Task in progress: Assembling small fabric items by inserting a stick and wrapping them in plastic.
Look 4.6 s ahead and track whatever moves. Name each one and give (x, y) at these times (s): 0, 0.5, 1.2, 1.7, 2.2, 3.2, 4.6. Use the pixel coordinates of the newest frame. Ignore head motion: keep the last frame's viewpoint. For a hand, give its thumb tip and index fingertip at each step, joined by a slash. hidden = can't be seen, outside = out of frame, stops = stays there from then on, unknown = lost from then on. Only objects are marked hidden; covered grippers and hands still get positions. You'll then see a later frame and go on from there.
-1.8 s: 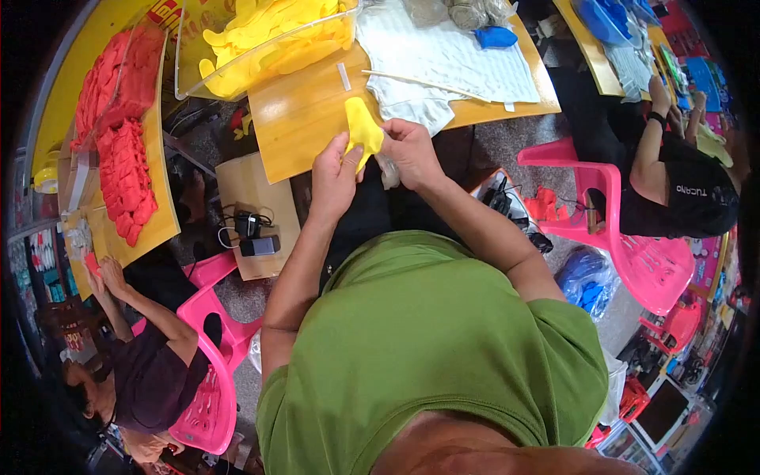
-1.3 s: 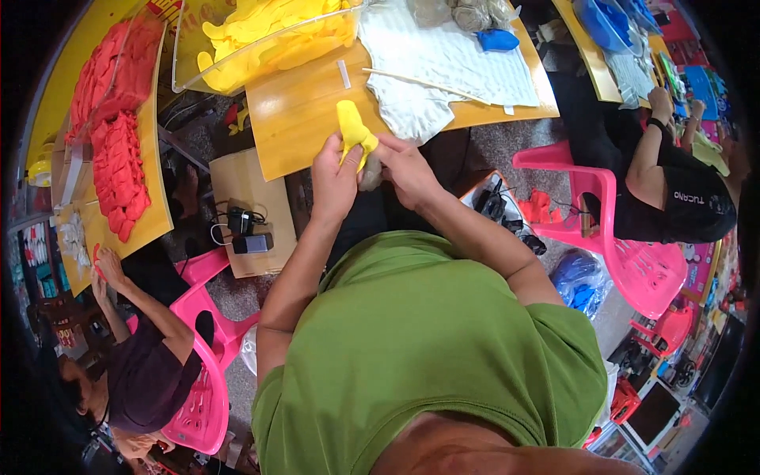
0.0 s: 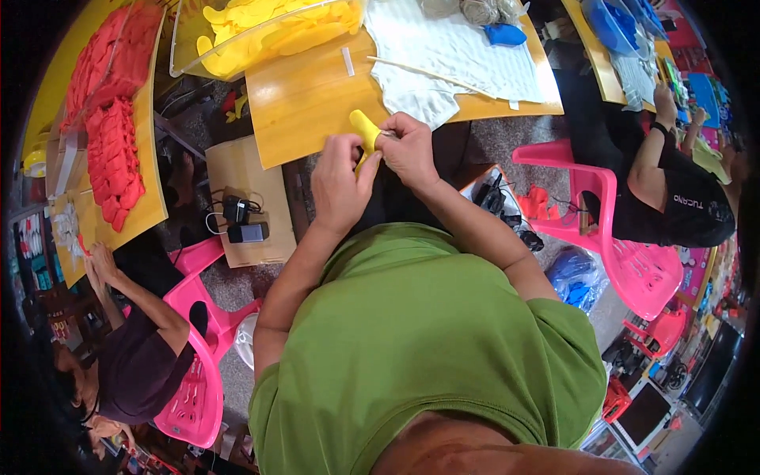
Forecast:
yellow fabric cover: (367, 132) (367, 132) (358, 145) (364, 161) (365, 152) (360, 153) (362, 140)
small gray filling pouch: (387, 134) (387, 146) (378, 162) (385, 176) (384, 173) (386, 163) (385, 160)
left hand: (375, 154)/(358, 146) (364, 144)/(361, 147) (360, 156)/(356, 160) (352, 150)/(351, 147) (364, 152)/(364, 150) (366, 154)/(371, 159) (373, 159)/(366, 160)
right hand: (377, 137)/(378, 135) (381, 147)/(378, 126) (372, 150)/(369, 142) (368, 155)/(362, 151) (367, 157)/(367, 154) (378, 160)/(374, 146) (377, 129)/(377, 129)

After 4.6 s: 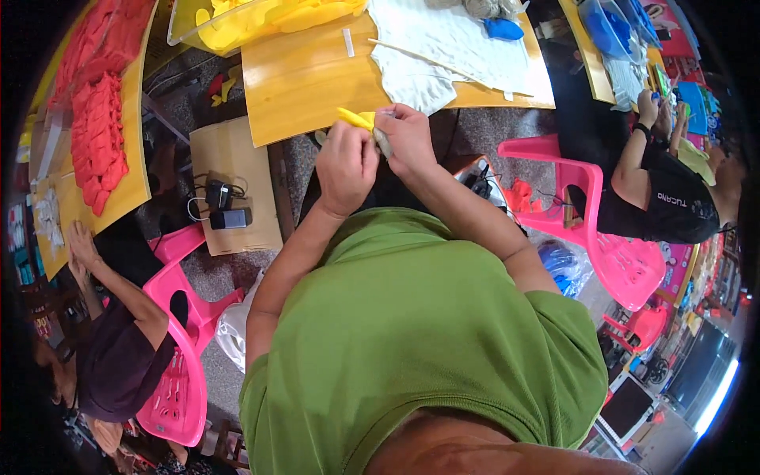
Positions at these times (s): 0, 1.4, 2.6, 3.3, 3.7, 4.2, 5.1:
yellow fabric cover: (360, 120) (360, 93) (356, 95) (360, 114) (358, 114) (358, 117) (349, 119)
small gray filling pouch: (381, 141) (372, 106) (366, 107) (365, 100) (363, 98) (364, 99) (354, 106)
left hand: (371, 138)/(365, 138) (360, 98)/(359, 102) (354, 99)/(347, 98) (349, 99)/(345, 96) (348, 95)/(343, 95) (350, 95)/(345, 98) (343, 101)/(336, 103)
right hand: (375, 110)/(374, 110) (377, 106)/(377, 101) (369, 110)/(365, 98) (366, 96)/(371, 90) (363, 93)/(368, 86) (360, 103)/(367, 93) (363, 108)/(355, 97)

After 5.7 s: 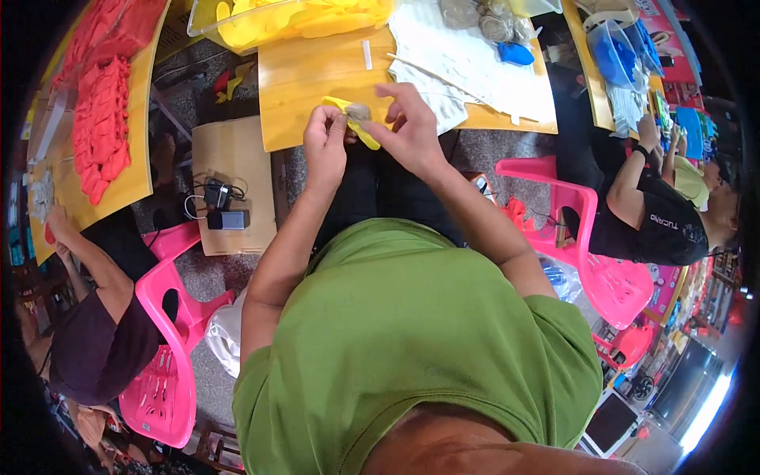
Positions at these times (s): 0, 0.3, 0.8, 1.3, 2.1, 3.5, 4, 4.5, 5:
yellow fabric cover: (357, 126) (372, 102) (367, 149) (370, 179) (371, 197) (371, 197) (367, 212) (372, 198) (356, 168)
small gray filling pouch: (357, 113) (381, 115) (373, 163) hidden hidden hidden hidden hidden hidden
left hand: (347, 114)/(346, 120) (357, 124)/(356, 128) (360, 154)/(352, 125) (360, 175)/(359, 163) (357, 182)/(358, 177) (364, 221)/(363, 190) (361, 219)/(344, 213) (353, 169)/(351, 148) (292, 162)/(360, 144)
right hand: (367, 123)/(381, 98) (382, 133)/(389, 109) (391, 165)/(384, 147) (390, 195)/(381, 170) (381, 207)/(367, 186) (395, 181)/(388, 175) (381, 193)/(375, 188) (385, 194)/(385, 199) (381, 176)/(374, 172)

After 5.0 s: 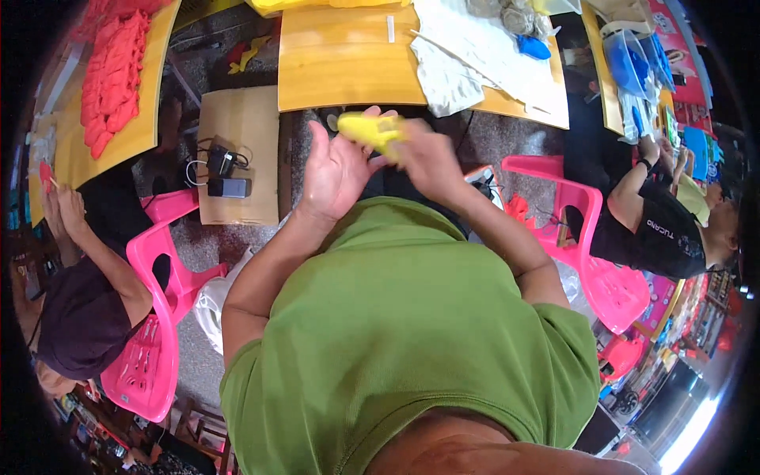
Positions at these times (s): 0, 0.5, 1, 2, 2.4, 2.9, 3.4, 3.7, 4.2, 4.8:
yellow fabric cover: (372, 131) (383, 144) (376, 152) (377, 163) (376, 159) (385, 160) (385, 150) (384, 150) (386, 149) (392, 145)
left hand: (307, 119)/(377, 110) (377, 146)/(377, 129) (363, 152)/(359, 133) (377, 175)/(375, 155) (381, 163)/(376, 144) (388, 171)/(377, 161) (383, 143)/(378, 139) (385, 150)/(378, 155) (383, 161)/(370, 161) (372, 139)/(369, 134)
right hand: (396, 140)/(390, 137) (393, 151)/(389, 143) (391, 161)/(388, 151) (395, 188)/(395, 189) (396, 161)/(392, 157) (397, 160)/(394, 150) (399, 145)/(403, 144) (397, 145)/(397, 147) (391, 156)/(385, 153) (399, 141)/(392, 142)

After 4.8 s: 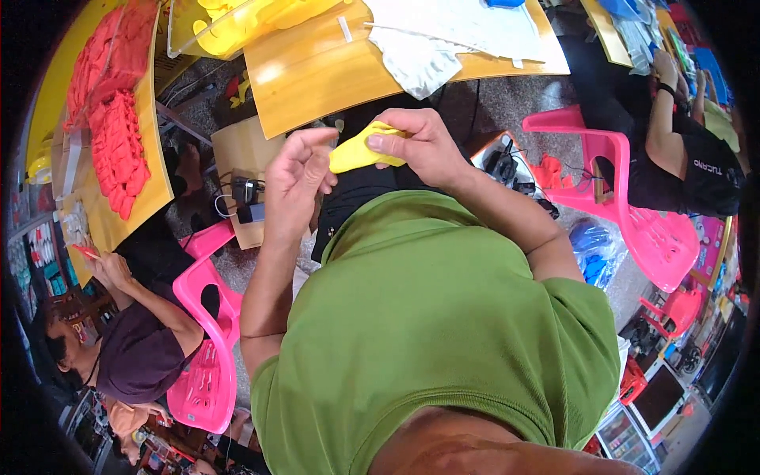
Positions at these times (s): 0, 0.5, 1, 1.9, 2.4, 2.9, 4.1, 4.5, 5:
yellow fabric cover: (362, 148) (364, 146) (406, 83) (399, 41) hidden hidden hidden hidden hidden
yellow fabric cover: hidden hidden hidden hidden hidden hidden (309, 155) (323, 201) (354, 209)
left hand: (337, 150)/(337, 145) (339, 145)/(346, 141) (321, 145)/(345, 108) (320, 81)/(308, 75) (319, 94)/(296, 78) (324, 94)/(299, 80) (299, 143)/(303, 164) (322, 172)/(318, 197) (349, 200)/(349, 211)
right hand: (366, 143)/(363, 145) (367, 137)/(370, 152) (404, 104)/(388, 99) (421, 26)/(418, 34) outside outside (326, 145)/(315, 131) (328, 193)/(329, 186) (363, 200)/(361, 201)

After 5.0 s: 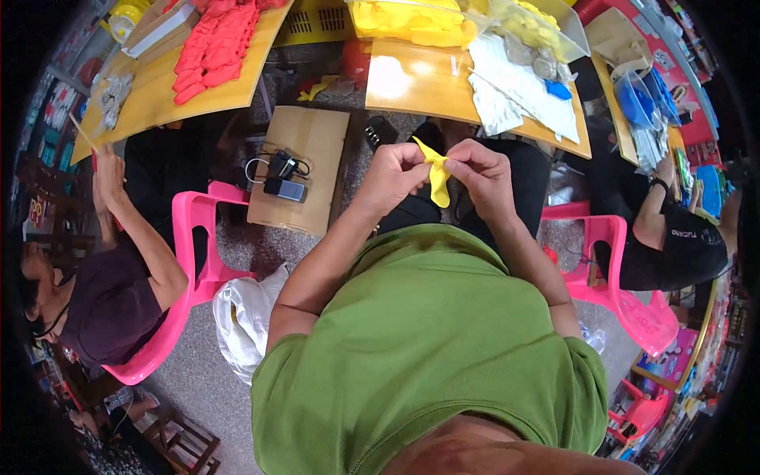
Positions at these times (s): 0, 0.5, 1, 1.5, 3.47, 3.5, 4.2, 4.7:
yellow fabric cover: (436, 172) (442, 191) (435, 190) (430, 193) (432, 199) (431, 202) (429, 171) (430, 162)
left hand: (434, 164)/(427, 175) (433, 175)/(441, 162) (432, 169)/(437, 160) (441, 185)/(450, 170) (415, 194)/(414, 200) (415, 198)/(413, 203) (434, 180)/(406, 159) (421, 159)/(414, 148)
right hand: (448, 165)/(447, 165) (445, 190)/(449, 184) (439, 193)/(445, 187) (435, 211)/(444, 208) (458, 188)/(460, 195) (459, 189)/(460, 196) (444, 186)/(442, 193) (429, 191)/(428, 194)

